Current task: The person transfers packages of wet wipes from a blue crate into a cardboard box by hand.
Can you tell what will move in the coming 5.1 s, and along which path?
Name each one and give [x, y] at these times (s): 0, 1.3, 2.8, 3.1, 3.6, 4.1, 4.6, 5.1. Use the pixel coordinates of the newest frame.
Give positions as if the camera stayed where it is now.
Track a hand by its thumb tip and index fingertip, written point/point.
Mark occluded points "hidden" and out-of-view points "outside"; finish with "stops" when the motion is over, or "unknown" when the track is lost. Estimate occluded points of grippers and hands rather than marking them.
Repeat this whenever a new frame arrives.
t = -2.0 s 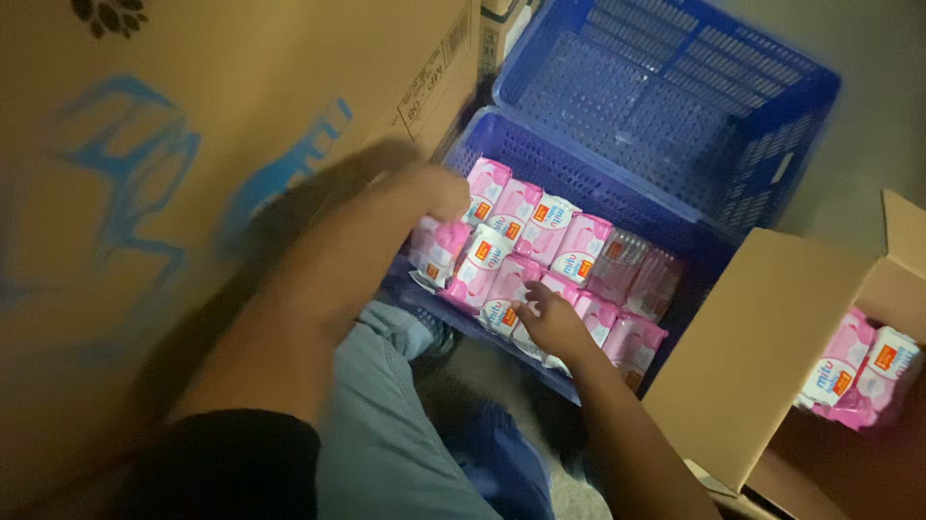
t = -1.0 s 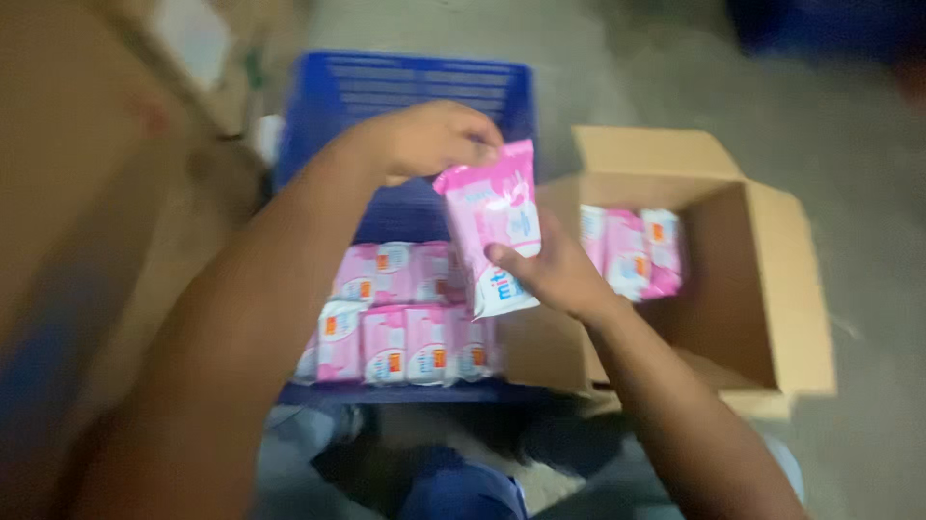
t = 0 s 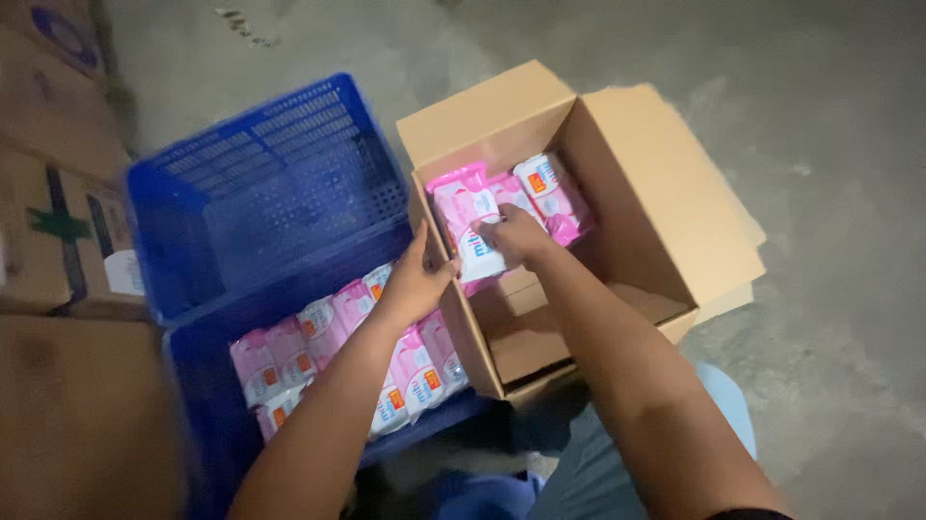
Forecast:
pink and white wet wipes pack: [298, 425] [298, 425] [270, 332] [355, 274] [554, 166] [506, 204] stops
left hand: [459, 262]/[426, 221] [260, 368]/[260, 366] [242, 332]/[235, 306] [327, 252]/[322, 237] [458, 254]/[426, 210] [446, 255]/[412, 208] [430, 273]/[414, 237] [311, 347]/[308, 332]
right hand: [476, 227]/[487, 213] [324, 358]/[314, 330] [253, 366]/[280, 319] [338, 314]/[348, 245] [547, 175]/[565, 150] [515, 200]/[528, 189] [512, 208]/[514, 194] [398, 247]/[391, 227]

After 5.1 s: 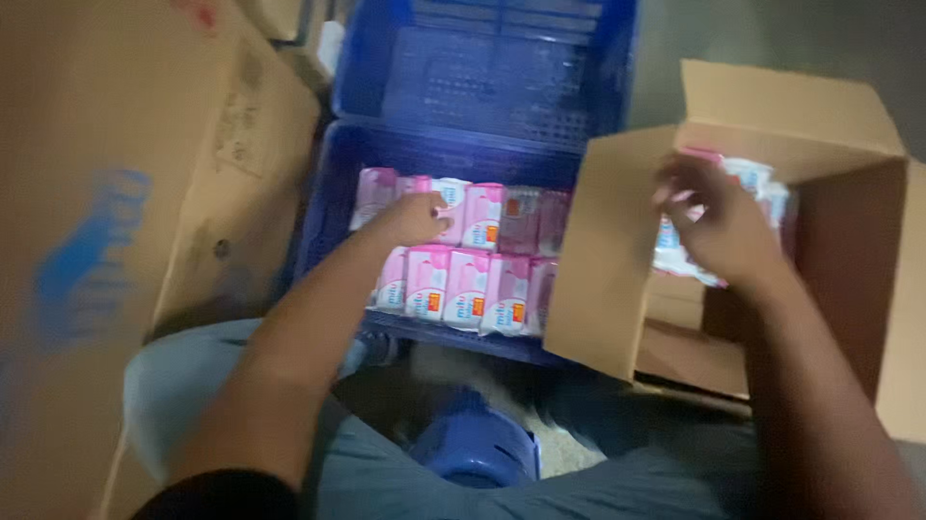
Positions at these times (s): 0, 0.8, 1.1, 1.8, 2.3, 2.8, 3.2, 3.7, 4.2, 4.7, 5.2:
pink and white wet wipes pack: [427, 282] [427, 282] [413, 276] [517, 205] [800, 176] [780, 213] [776, 223] [781, 223] [792, 223] stops
left hand: [454, 221]/[454, 206] [422, 265]/[405, 262] [412, 262]/[398, 245] [519, 188]/[529, 151] [749, 163]/[707, 147] [653, 236]/[650, 182] [661, 239]/[654, 181] [665, 240]/[655, 186] [659, 243]/[652, 186] [663, 242]/[655, 190] [490, 236]/[485, 218]
right hand: [668, 193]/[668, 169] [442, 322]/[437, 301] [438, 310]/[432, 291] [541, 241]/[548, 201] [829, 220]/[849, 191] [821, 222]/[833, 216] [806, 236]/[840, 223] [775, 237]/[804, 214] [832, 235]/[782, 258] [816, 212]/[779, 228] [663, 217]/[706, 166]

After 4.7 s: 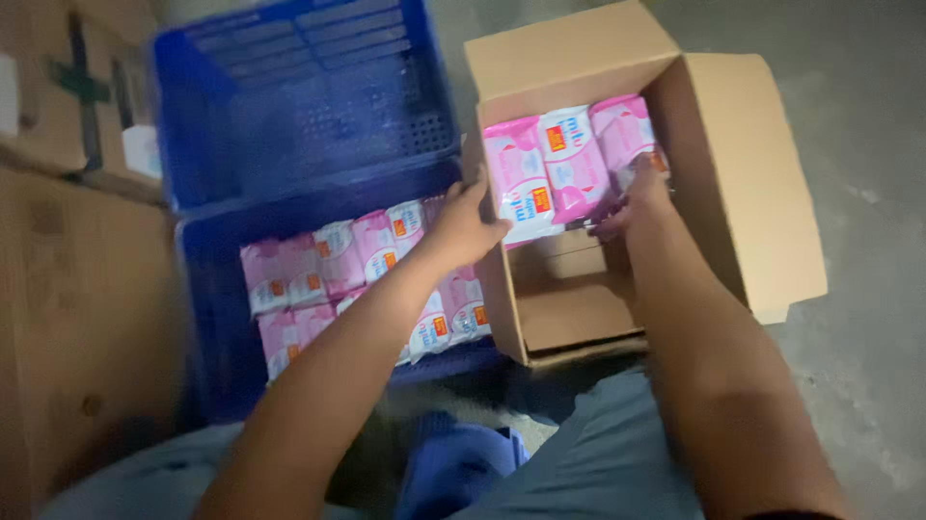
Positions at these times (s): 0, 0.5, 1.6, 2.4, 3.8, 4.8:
pink and white wet wipes pack: [388, 324] [388, 324] [338, 281] [618, 151] [530, 166] [520, 169]
pink and white wet wipes pack: [425, 313] [425, 313] [425, 313] [425, 313] [425, 313] [371, 293]
left hand: [509, 226]/[487, 178] [374, 273]/[365, 257] [336, 274]/[329, 257] [487, 202]/[461, 162] [456, 230]/[447, 207] [372, 293]/[366, 276]
right hand: [627, 145]/[612, 167] [472, 217]/[487, 156] [414, 323]/[410, 283] [643, 164]/[641, 134] [522, 172]/[553, 140] [412, 255]/[404, 218]

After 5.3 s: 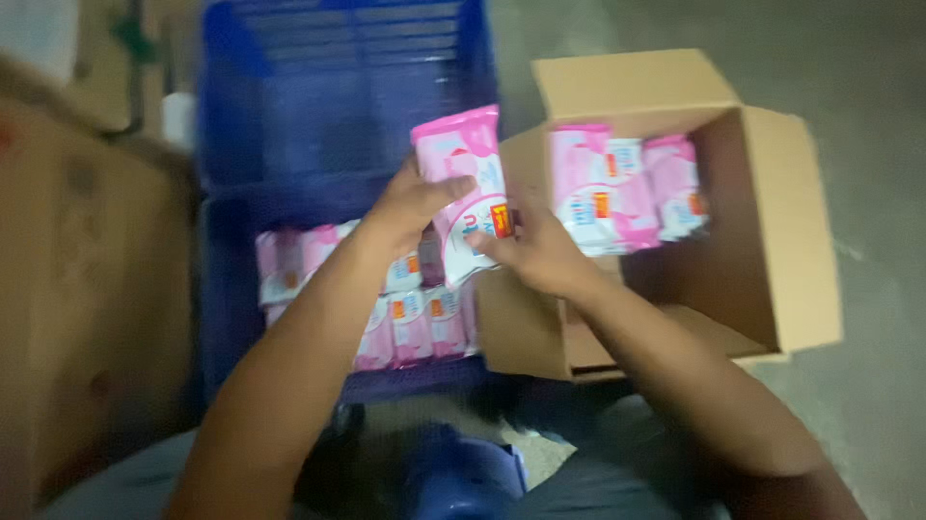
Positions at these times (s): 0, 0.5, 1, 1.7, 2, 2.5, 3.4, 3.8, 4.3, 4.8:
pink and white wet wipes pack: [467, 195] [662, 180] [622, 175] [625, 188] [634, 181] stops
pink and white wet wipes pack: [468, 318] [468, 318] [468, 318] [468, 318] [468, 318] [468, 318] [357, 255] [533, 198] [765, 179] [709, 161]
left hand: [486, 190]/[472, 156] [558, 212]/[527, 158] [565, 227]/[543, 165] [500, 231]/[495, 202] [393, 280]/[387, 266] [423, 305]/[417, 302] [357, 256]/[364, 228] [519, 202]/[520, 161] [597, 223]/[571, 173] [561, 257]/[541, 198]
right hand: [452, 242]/[481, 188] [659, 221]/[681, 167] [615, 199]/[654, 146] [604, 191]/[631, 147] [486, 306]/[473, 253] [465, 326]/[463, 307] [424, 304]/[439, 275] [553, 220]/[575, 175] [740, 216]/[799, 171] [673, 185]/[718, 164]

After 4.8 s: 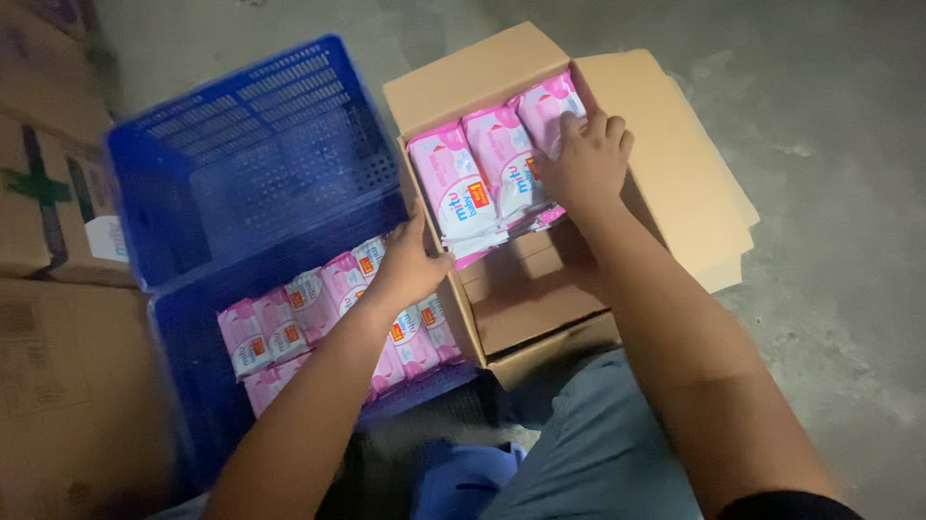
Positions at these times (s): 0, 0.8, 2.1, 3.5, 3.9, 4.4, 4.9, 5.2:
pink and white wet wipes pack: [263, 409] [263, 409] [263, 409] [263, 409] [263, 409] [260, 392] [238, 389] [190, 353]
brown cardboard divider sheet: [543, 308] [567, 307] [524, 242] [553, 223] stops
left hand: [450, 257]/[421, 209] [455, 261]/[432, 210] [481, 224]/[482, 229] [268, 298]/[262, 293] [259, 383]/[254, 383] [270, 382]/[255, 389] [243, 383]/[234, 380] [201, 353]/[180, 324]
right hand: [535, 159]/[566, 127] [570, 258]/[568, 236] [563, 199]/[559, 195] [399, 318]/[384, 268] [303, 420]/[307, 389] [303, 410]/[308, 389] [285, 399]/[292, 375] [242, 390]/[249, 335]

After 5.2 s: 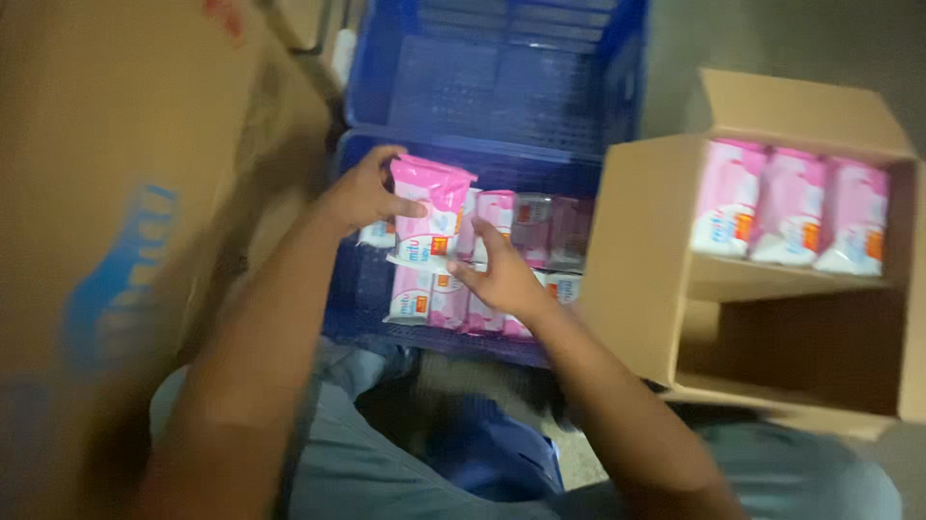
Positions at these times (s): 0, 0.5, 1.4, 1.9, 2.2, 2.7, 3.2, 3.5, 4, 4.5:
pink and white wet wipes pack: [430, 212] [860, 317] [647, 328] [609, 335] [643, 335] [647, 332] [664, 332] [709, 341] hidden hidden
left hand: [424, 216]/[411, 177] [718, 235]/[703, 203] [699, 266]/[702, 257] [708, 273]/[710, 264] [713, 275]/[712, 268] [710, 273]/[710, 263] [725, 278]/[716, 257] [547, 213]/[545, 199] [398, 273]/[389, 274] [406, 303]/[397, 302]
right hand: [453, 272]/[473, 226] [860, 317]/[845, 284] [646, 318]/[649, 329] [614, 346]/[607, 329] [619, 326]/[635, 337] [640, 329]/[642, 324] [672, 342]/[678, 344] [759, 329]/[739, 331] [465, 298]/[472, 287] [426, 318]/[433, 307]

